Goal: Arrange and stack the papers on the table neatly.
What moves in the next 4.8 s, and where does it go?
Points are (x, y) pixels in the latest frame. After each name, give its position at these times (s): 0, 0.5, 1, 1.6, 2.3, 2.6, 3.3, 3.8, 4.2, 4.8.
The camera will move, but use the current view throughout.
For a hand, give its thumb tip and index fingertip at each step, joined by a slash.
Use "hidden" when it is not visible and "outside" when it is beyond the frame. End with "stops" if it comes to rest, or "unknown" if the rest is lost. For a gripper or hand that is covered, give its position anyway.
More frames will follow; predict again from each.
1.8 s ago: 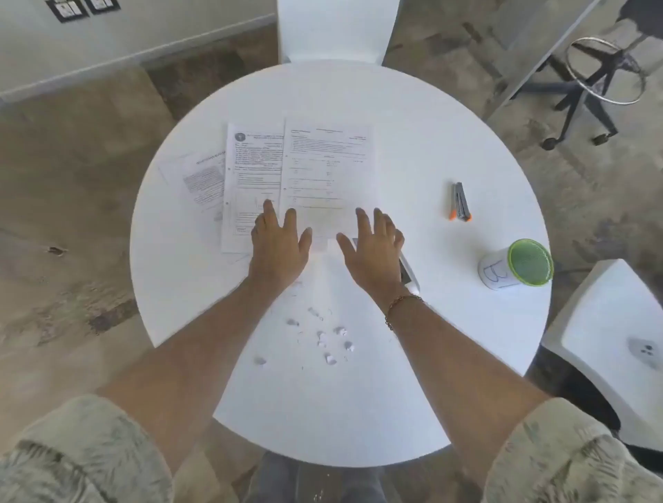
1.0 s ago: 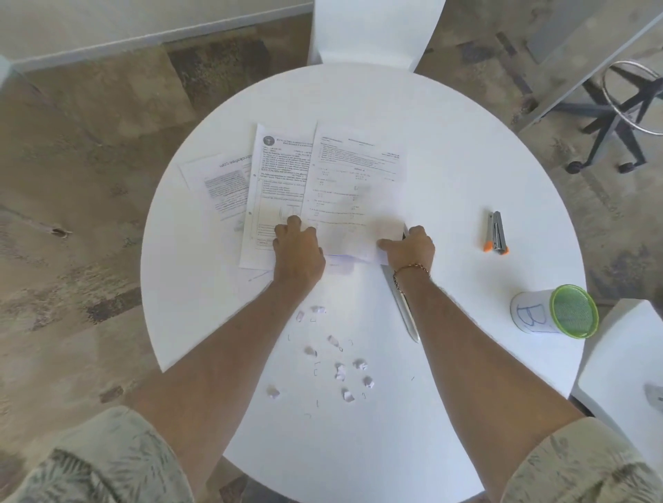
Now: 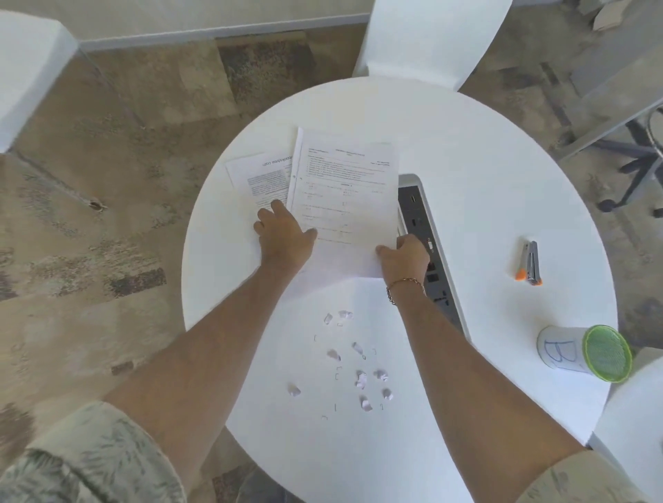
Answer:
white printed exam paper: (346, 205) (336, 199) (302, 218) (297, 218) (345, 193) (399, 173) (390, 202) (393, 209) (368, 204) (369, 238)
left hand: (313, 230)/(280, 212) (286, 240)/(289, 225) (291, 270)/(251, 253) (285, 271)/(265, 243) (307, 190)/(296, 172) (345, 168)/(346, 150) (359, 194)/(356, 164) (357, 203)/(357, 177) (343, 229)/(342, 211) (332, 258)/(323, 248)
right hand: (384, 251)/(391, 249) (375, 234)/(396, 232) (360, 248)/(366, 240) (337, 231)/(356, 235) (400, 252)/(394, 226) (434, 218)/(435, 189) (427, 236)/(426, 209) (426, 239)/(425, 220) (420, 250)/(421, 241) (430, 223)/(412, 216)

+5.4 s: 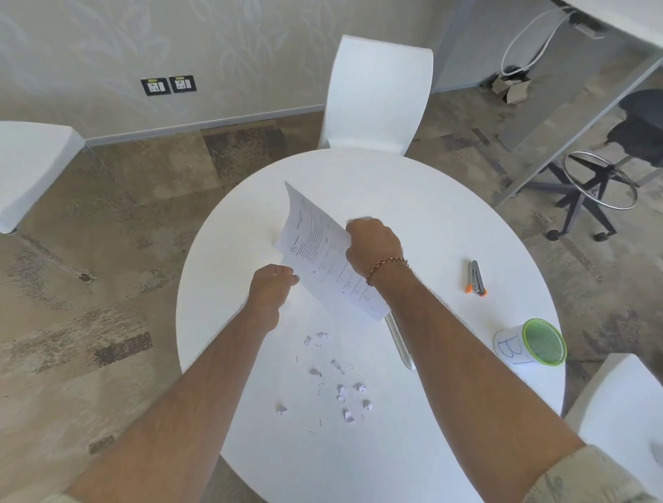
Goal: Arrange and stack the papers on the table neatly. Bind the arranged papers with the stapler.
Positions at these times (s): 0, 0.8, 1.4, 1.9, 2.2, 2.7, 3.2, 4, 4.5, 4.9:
white printed exam paper: (326, 254) (327, 250) (329, 224) (345, 229) (347, 230) (363, 278) (397, 319) (423, 315) (431, 325) (457, 333)
grey and orange stapler: (476, 278) (476, 278) (476, 278) (476, 278) (476, 278) (476, 278) (476, 278) (476, 273) (478, 276) (540, 236)
left hand: (297, 278)/(293, 272) (297, 276)/(294, 270) (302, 237)/(303, 230) (293, 242)/(293, 245) (290, 246)/(288, 252) (322, 242)/(325, 249) (361, 260)/(373, 265) (387, 257)/(396, 263) (397, 262)/(409, 267) (437, 262)/(417, 287)
right hand: (366, 248)/(358, 246) (372, 252)/(361, 245) (373, 241)/(370, 225) (371, 253)/(373, 243) (374, 260)/(375, 252) (397, 294)/(394, 282) (451, 297)/(438, 307) (466, 289)/(465, 288) (481, 278)/(490, 273) (545, 217)/(530, 227)

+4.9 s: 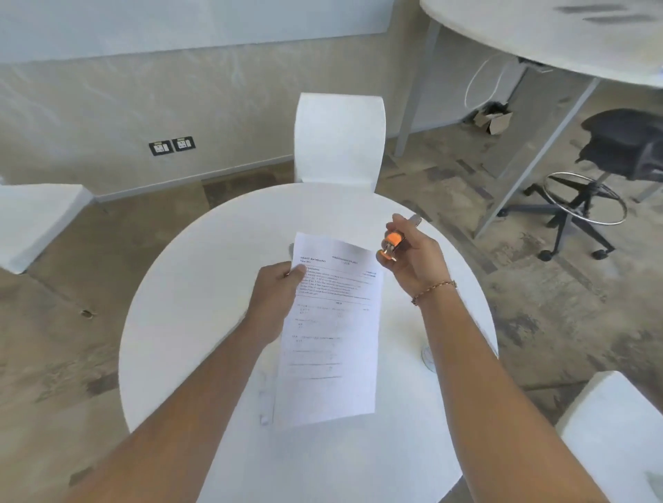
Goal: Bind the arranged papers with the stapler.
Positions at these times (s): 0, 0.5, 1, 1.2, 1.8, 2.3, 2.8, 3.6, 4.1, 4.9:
white printed exam paper: (331, 327) (305, 304) (258, 324) (250, 315) (255, 332) (262, 346) (257, 316) (207, 285) (205, 161) (167, 170)
grey and orange stapler: (398, 236) (337, 178) (272, 159) (263, 149) (266, 116) (280, 103) (289, 129) (258, 224) (227, 238) (245, 253)
left hand: (306, 263)/(299, 288) (292, 260)/(297, 283) (244, 241)/(255, 267) (231, 236)/(237, 264) (244, 235)/(254, 261) (249, 236)/(266, 263) (244, 233)/(266, 249) (205, 182)/(209, 213) (189, 193)/(199, 157) (192, 232)/(208, 160)
right hand: (390, 219)/(388, 229) (338, 149)/(343, 174) (276, 144)/(278, 161) (271, 143)/(271, 168) (273, 75)/(274, 141) (276, 51)/(279, 124) (311, 72)/(309, 91) (222, 154)/(231, 164) (215, 134)/(224, 176) (229, 160)/(238, 184)

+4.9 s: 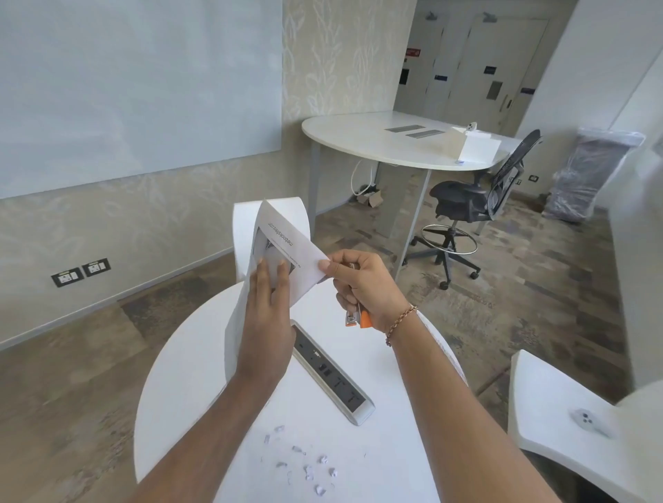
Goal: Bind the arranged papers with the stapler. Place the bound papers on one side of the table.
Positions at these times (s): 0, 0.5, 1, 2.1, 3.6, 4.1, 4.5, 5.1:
white printed exam paper: (264, 280) (274, 283) (315, 338) (323, 338) (265, 353) (235, 336) (234, 340) (231, 342)
grey and orange stapler: (357, 308) (372, 328) (385, 352) (380, 326) (379, 335) stops
left hand: (271, 320)/(282, 268) (275, 319)/(270, 276) (293, 314)/(286, 301) (309, 316)/(304, 306) (239, 351)/(236, 345) (227, 395)/(233, 395) (219, 357)/(224, 357) (225, 380)/(231, 378)
right hand: (321, 264)/(324, 276) (352, 311)/(356, 310) (381, 341)/(375, 337) (383, 331)/(384, 329) (305, 375)/(300, 364) (272, 352)/(266, 347) (271, 351)/(266, 347) (279, 350)/(277, 339)

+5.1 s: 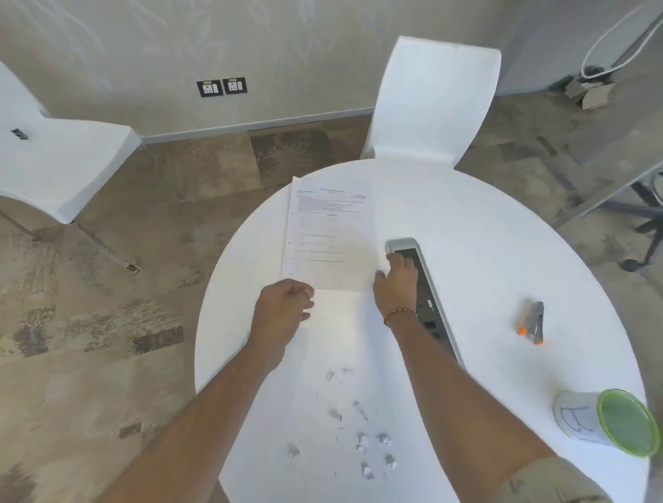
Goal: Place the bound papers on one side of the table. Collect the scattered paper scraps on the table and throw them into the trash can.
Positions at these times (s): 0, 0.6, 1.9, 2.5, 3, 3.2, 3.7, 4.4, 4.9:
small white paper scraps: (356, 429) hidden (357, 442) (364, 445) (368, 447) (365, 455) (350, 442) (355, 439) (356, 441)
left hand: (305, 295)/(313, 295) (297, 363)/(306, 365) (336, 502)/(290, 446) (329, 452)/(305, 401) (358, 471)/(348, 414) (353, 484)/(354, 430) outside/(300, 413) (364, 457)/(343, 385) outside
right hand: (383, 277)/(387, 261) (307, 401)/(336, 366) (377, 492)/(385, 456) (393, 489)/(444, 473) (373, 478)/(423, 448) (351, 474)/(393, 431) (340, 465)/(366, 420) outside/(401, 486) outside/(429, 483)

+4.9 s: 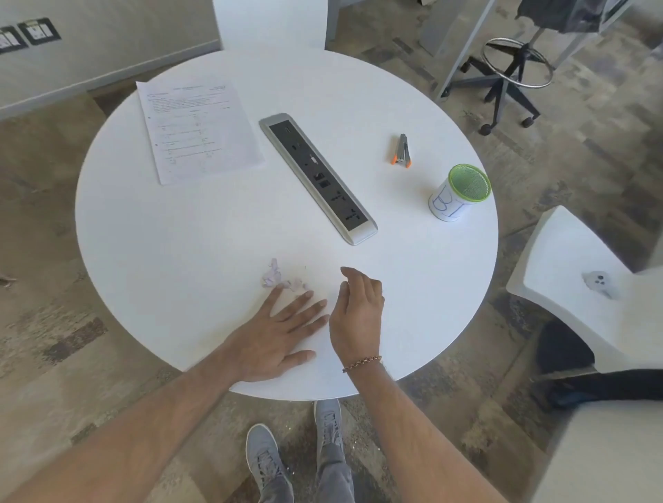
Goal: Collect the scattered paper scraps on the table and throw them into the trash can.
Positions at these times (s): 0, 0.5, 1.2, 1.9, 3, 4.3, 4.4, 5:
small white paper scraps: (280, 278) (267, 249) (264, 246) (267, 234) (269, 222) stops
left hand: (312, 351)/(325, 314) (302, 289)/(299, 250) (274, 294)/(233, 265) (298, 283)/(267, 253) (256, 266)/(245, 261) (268, 284)/(250, 262) (272, 279)/(254, 259) (263, 265)/(222, 251)
right hand: (348, 288)/(341, 272) (351, 275)/(347, 262) (337, 280)/(329, 259) (331, 277)/(326, 255) (312, 246)/(303, 230) (309, 256)/(299, 243) (308, 257)/(299, 243) (267, 241)/(263, 223)

